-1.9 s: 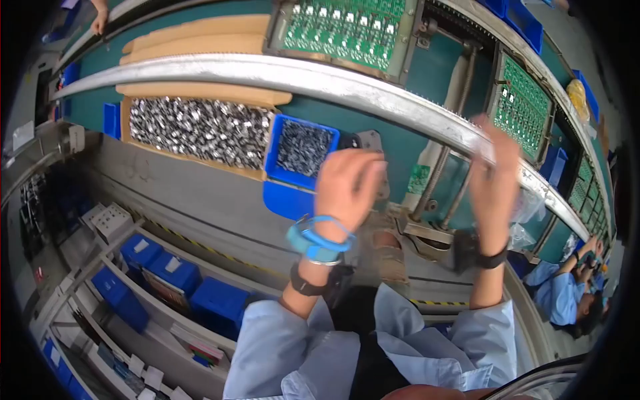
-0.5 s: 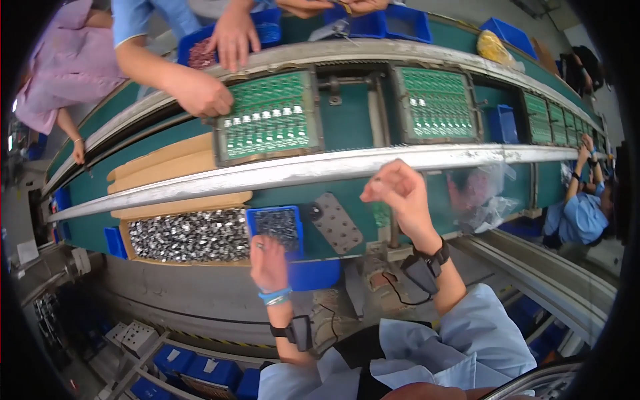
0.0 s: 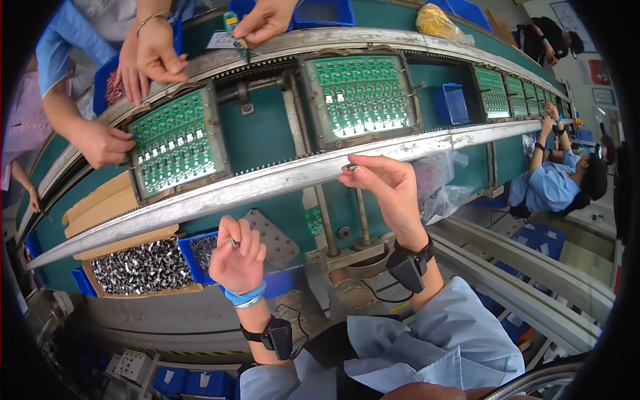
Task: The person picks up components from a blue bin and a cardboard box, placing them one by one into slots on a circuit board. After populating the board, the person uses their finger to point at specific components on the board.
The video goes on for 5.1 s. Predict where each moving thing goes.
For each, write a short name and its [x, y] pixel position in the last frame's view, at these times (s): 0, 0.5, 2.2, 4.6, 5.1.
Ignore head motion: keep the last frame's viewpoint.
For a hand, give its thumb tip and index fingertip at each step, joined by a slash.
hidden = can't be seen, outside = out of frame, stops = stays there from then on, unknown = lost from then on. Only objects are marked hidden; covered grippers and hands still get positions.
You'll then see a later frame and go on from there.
small black electronic component: [351, 167] [376, 93] [355, 95] [346, 100] [351, 97]
left hand: [225, 241]/[230, 240] [304, 127]/[310, 146] [308, 114]/[312, 109] unknown
right hand: [357, 171]/[348, 157] [381, 99]/[382, 91] [360, 94]/[360, 91] [353, 100]/[350, 95] [376, 116]/[355, 102]

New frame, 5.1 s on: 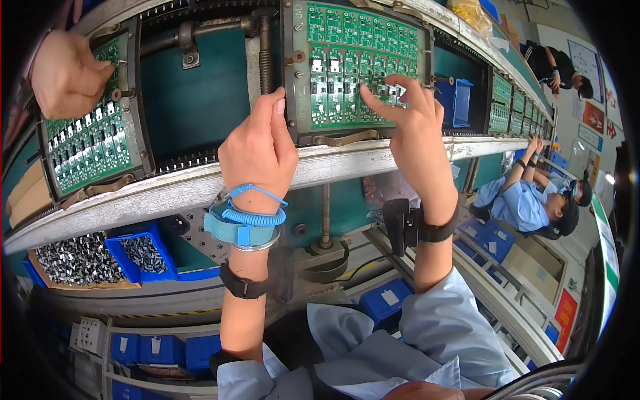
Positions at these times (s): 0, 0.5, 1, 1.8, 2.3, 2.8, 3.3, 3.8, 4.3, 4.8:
small black electronic component: hidden hidden [405, 168] [450, 104] [399, 79] [382, 78] [372, 75] stops
left hand: [279, 105]/[282, 97] [276, 116]/[280, 87] [381, 133]/[374, 114] [314, 99]/[311, 98] [300, 104]/[293, 100] [295, 106]/[289, 102] [290, 102]/[284, 99] [291, 98]/[279, 88] [289, 104]/[274, 89] [290, 104]/[275, 92]
right hand: [396, 123]/[370, 91] [420, 150]/[402, 102] [413, 177]/[417, 150] [457, 107]/[448, 103] [410, 84]/[410, 77] [394, 82]/[392, 74] [383, 79]/[382, 73] [380, 79]/[380, 75] stops

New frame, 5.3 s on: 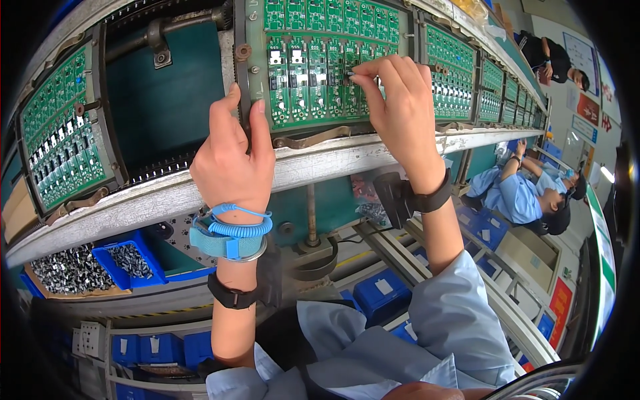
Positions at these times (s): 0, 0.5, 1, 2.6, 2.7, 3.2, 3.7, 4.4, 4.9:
small black electronic component: [350, 74] [344, 81] [340, 83] [364, 75] [372, 75] hidden hidden hidden hidden
small black electronic component: hidden hidden hidden hidden hidden hidden hidden [444, 113] [389, 68]
left hand: [256, 107]/[239, 94] [254, 111]/[237, 98] [252, 115]/[235, 102] [259, 103]/[244, 86] [243, 110]/[229, 91] [297, 240]/[311, 133] [349, 180]/[392, 152] [273, 99]/[265, 106] [258, 89]/[246, 89]
right hand: [362, 77]/[366, 72] [354, 77]/[357, 77] [351, 84]/[349, 79] [371, 86]/[373, 69] [377, 93]/[380, 72] [335, 271]/[325, 262] [378, 244]/[375, 231] [448, 124]/[445, 107] [399, 74]/[399, 65]

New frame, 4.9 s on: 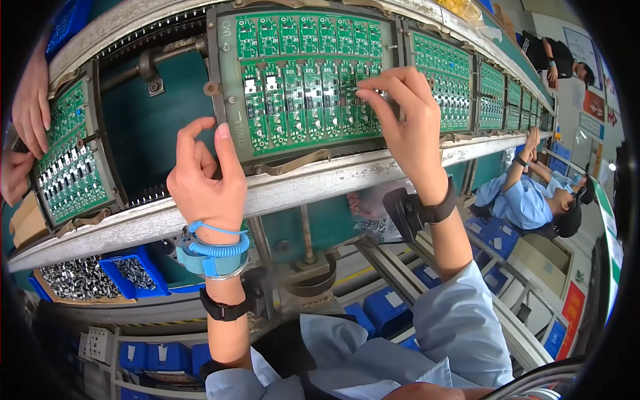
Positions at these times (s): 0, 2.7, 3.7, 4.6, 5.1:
small black electronic component: [355, 90] [334, 96] [337, 102] hidden hidden
small black electronic component: hidden hidden hidden [296, 267] [417, 158]
right hand: [366, 95]/[365, 86] [343, 96]/[345, 95] [351, 109]/[342, 99] [336, 259]/[317, 242] [408, 181]/[410, 159]

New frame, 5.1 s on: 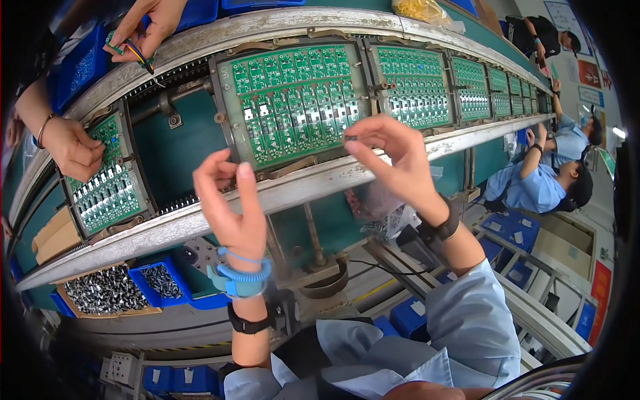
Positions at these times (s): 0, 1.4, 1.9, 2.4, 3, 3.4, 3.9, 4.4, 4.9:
small black electronic component: [349, 138] [326, 105] [324, 105] [324, 105] [322, 104] [319, 108] stops
left hand: [243, 169]/[236, 152] [233, 150]/[227, 143] unknown
right hand: [347, 155]/[343, 139] [335, 106]/[333, 100] [335, 106]/[330, 101] [335, 106]/[330, 102] [330, 105]/[329, 103] [330, 108]/[327, 104] [328, 105]/[327, 103] [329, 109]/[327, 106] [328, 113]/[325, 107]

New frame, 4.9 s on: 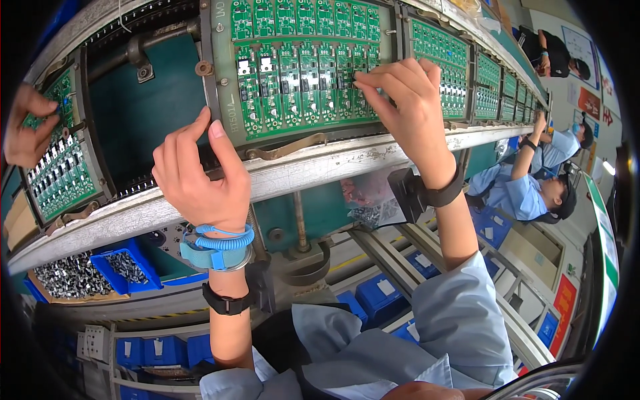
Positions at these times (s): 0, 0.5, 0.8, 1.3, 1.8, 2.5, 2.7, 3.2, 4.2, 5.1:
grey patterned smartphone: [172, 243] [172, 243] [172, 243] [178, 266] [173, 257] [143, 215] [147, 216] hidden hidden hidden
small black electronic component: hidden hidden hidden hidden hidden hidden hidden hidden [448, 165] [377, 67]
right hand: [365, 86]/[364, 78] [393, 134]/[361, 94] [400, 188]/[366, 135] [181, 330]/[170, 304] [167, 326]/[169, 307] [105, 283]/[106, 259] [109, 282]/[105, 262] [146, 379]/[127, 375] [460, 168]/[445, 150] [390, 73]/[393, 68]

